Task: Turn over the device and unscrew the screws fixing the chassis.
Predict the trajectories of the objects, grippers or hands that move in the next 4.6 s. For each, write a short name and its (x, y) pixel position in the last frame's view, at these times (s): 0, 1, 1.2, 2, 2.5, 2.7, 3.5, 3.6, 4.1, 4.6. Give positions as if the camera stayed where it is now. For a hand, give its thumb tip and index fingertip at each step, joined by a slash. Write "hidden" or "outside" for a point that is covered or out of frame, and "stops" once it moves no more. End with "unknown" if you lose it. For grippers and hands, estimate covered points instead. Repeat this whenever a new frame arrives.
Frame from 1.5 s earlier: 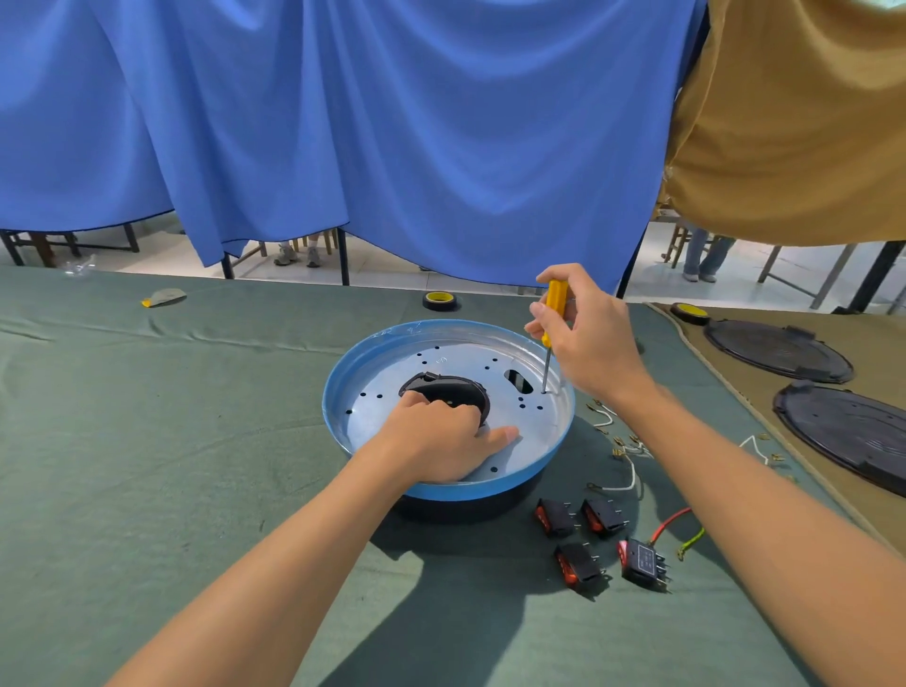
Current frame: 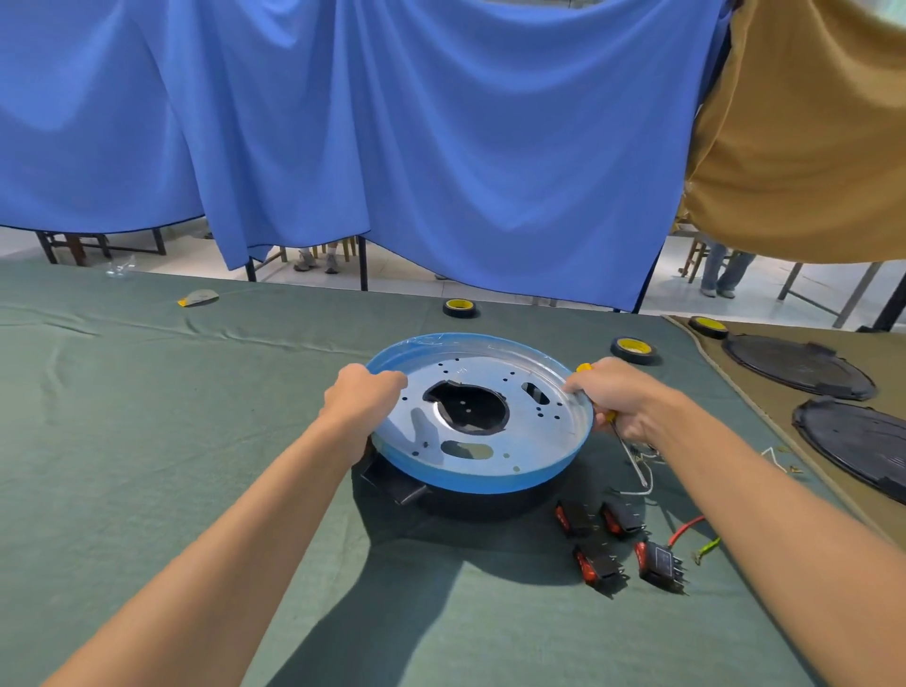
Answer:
round blue and black electric cooker: (476, 416) (435, 389) (438, 391) (451, 383) (451, 383) (451, 383) (442, 386) (440, 387) (452, 405) (458, 415)
yellow-handled screwdriver: (610, 418) (561, 395) (584, 385) (639, 392) (700, 383) (694, 384) (570, 420) (573, 426) (615, 431) (630, 440)
left hand: (396, 380)/(379, 386) (361, 364)/(350, 368) (358, 367)/(348, 369) (431, 333)/(418, 321) (522, 376)/(500, 389) (522, 374)/(504, 380) (364, 326)/(350, 346) (355, 318)/(352, 348) (373, 322)/(354, 353) (399, 329)/(373, 356)
right hand: (569, 398)/(578, 394) (529, 376)/(531, 367) (536, 360)/(539, 363) (599, 403)/(604, 401) (685, 381)/(685, 385) (679, 382)/(683, 385) (528, 388)/(532, 385) (526, 398)/(529, 392) (554, 396)/(554, 401) (558, 396)/(563, 403)

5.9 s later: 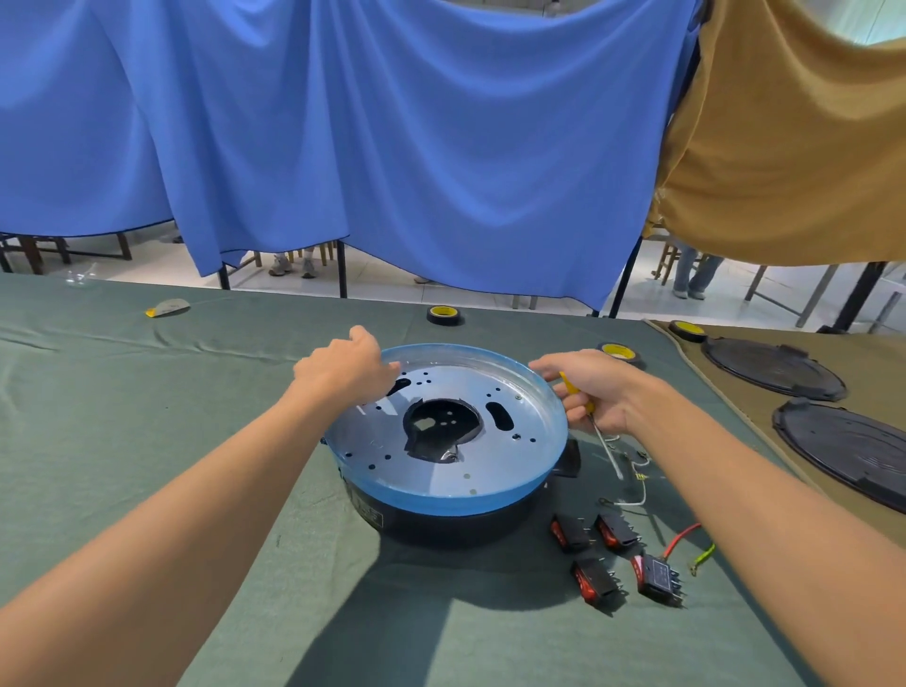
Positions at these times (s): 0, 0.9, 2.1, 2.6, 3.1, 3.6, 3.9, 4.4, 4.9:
yellow-handled screwdriver: (590, 415) (541, 335) (535, 340) (544, 345) (542, 345) (549, 354) (545, 348) (527, 343) (531, 342)
left hand: (397, 360)/(353, 347) (515, 428)/(510, 397) (516, 424)/(521, 397) (516, 426)/(522, 396) (516, 427)/(521, 398) (522, 417)/(523, 402) stops
right hand: (529, 371)/(533, 383) (543, 291)/(541, 294) (538, 271)/(537, 308) (541, 291)/(560, 324) (537, 309)/(554, 313) (535, 334)/(555, 329) (520, 309)/(557, 313) (513, 322)/(523, 312) (523, 321)/(531, 298)

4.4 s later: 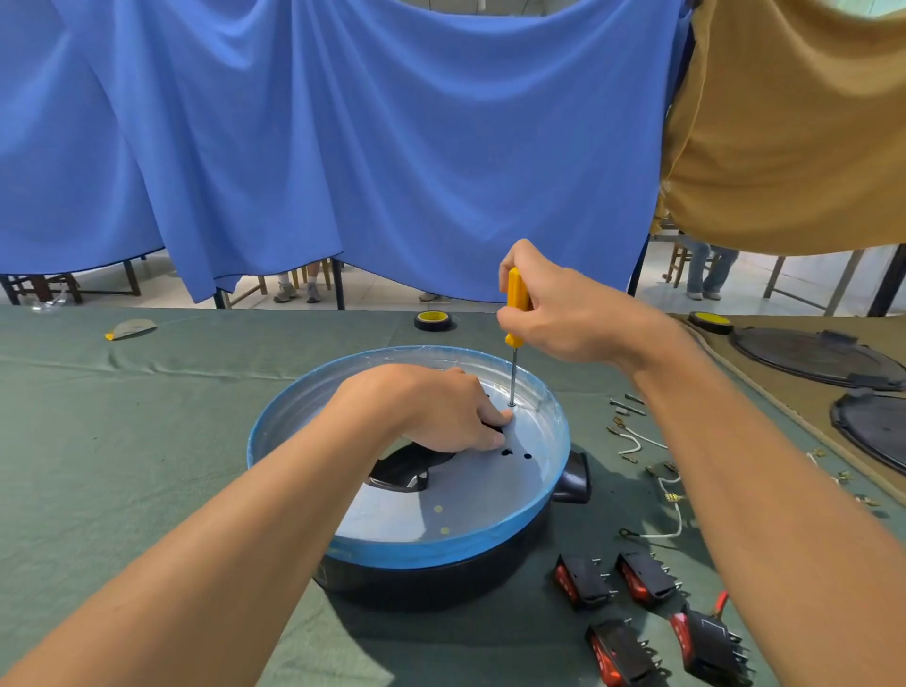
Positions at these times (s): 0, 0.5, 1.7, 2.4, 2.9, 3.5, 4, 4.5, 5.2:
right hand: (496, 310)/(507, 297) (510, 310)/(518, 280) (501, 294)/(530, 299) (505, 298)/(530, 284) (491, 293)/(532, 295) (502, 309)/(531, 280) (501, 315)/(522, 301) (514, 303)/(534, 301) (501, 315)/(556, 333)

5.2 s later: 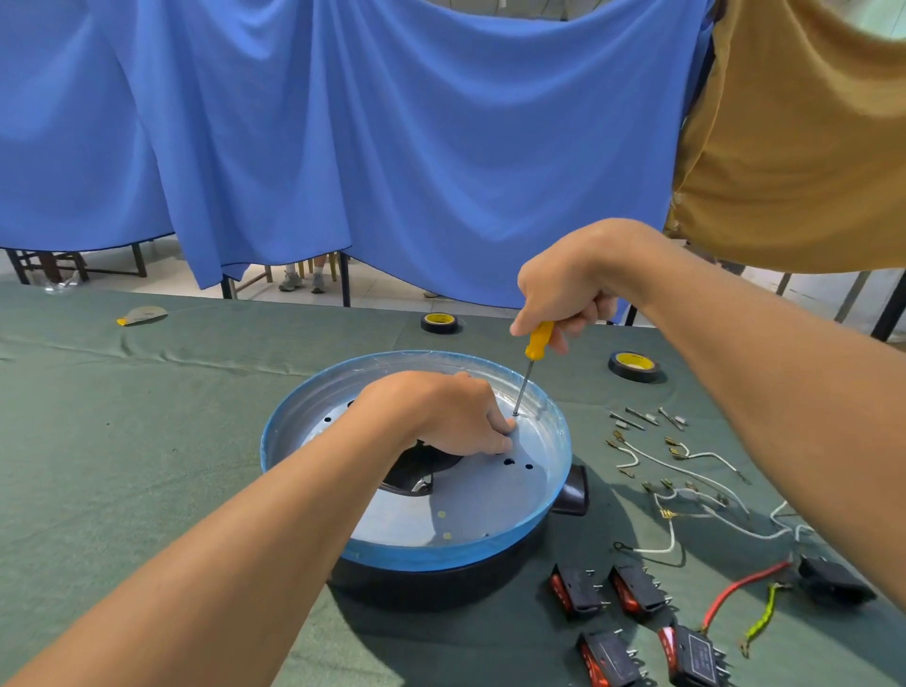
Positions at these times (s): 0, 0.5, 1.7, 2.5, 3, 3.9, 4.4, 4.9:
yellow-handled screwdriver: (537, 348) (515, 349) (529, 348) (527, 355) (535, 358) (556, 362) (524, 365) (525, 357)
right hand: (510, 326)/(562, 348) (500, 354)/(517, 353) (521, 370)/(526, 359) (518, 363)/(548, 356) (520, 358)/(556, 365) (536, 358)/(591, 371) (516, 363)/(529, 341) (495, 358)/(533, 354)

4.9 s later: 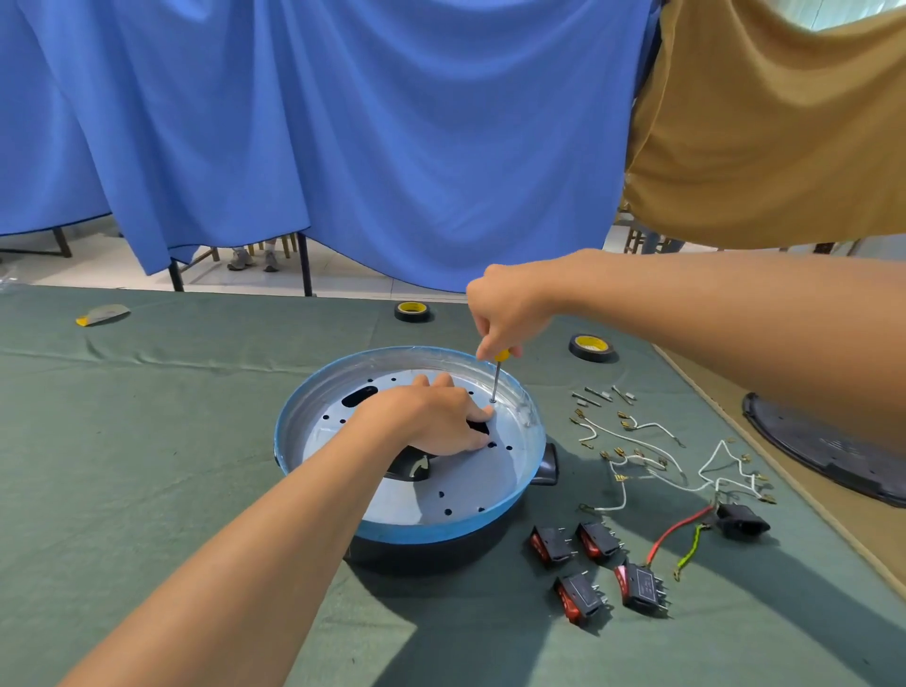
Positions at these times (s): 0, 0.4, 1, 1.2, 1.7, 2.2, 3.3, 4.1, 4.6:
right hand: (477, 356)/(510, 352) (493, 349)/(519, 345) (475, 331)/(522, 333) (494, 336)/(502, 331) (482, 352)/(520, 347) (479, 325)/(524, 347) (453, 344)/(516, 347) (473, 353)/(523, 356) (476, 354)/(512, 350)

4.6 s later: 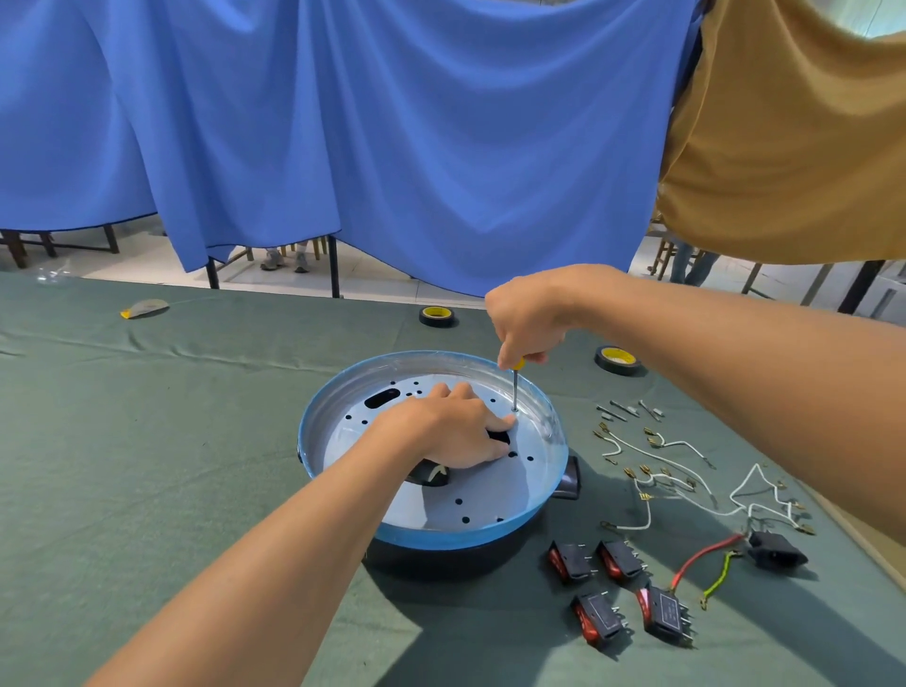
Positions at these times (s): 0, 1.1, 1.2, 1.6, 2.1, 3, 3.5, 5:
yellow-handled screwdriver: (518, 363) (530, 358) (531, 354) (536, 356) (532, 357) (527, 359) (535, 362) (528, 357)
right hand: (500, 361)/(537, 359) (495, 355)/(545, 345) (498, 338)/(551, 338) (518, 338)/(541, 340) (517, 343)/(531, 341) (511, 354)/(519, 355) (511, 347)/(558, 361) (531, 364)/(526, 358)

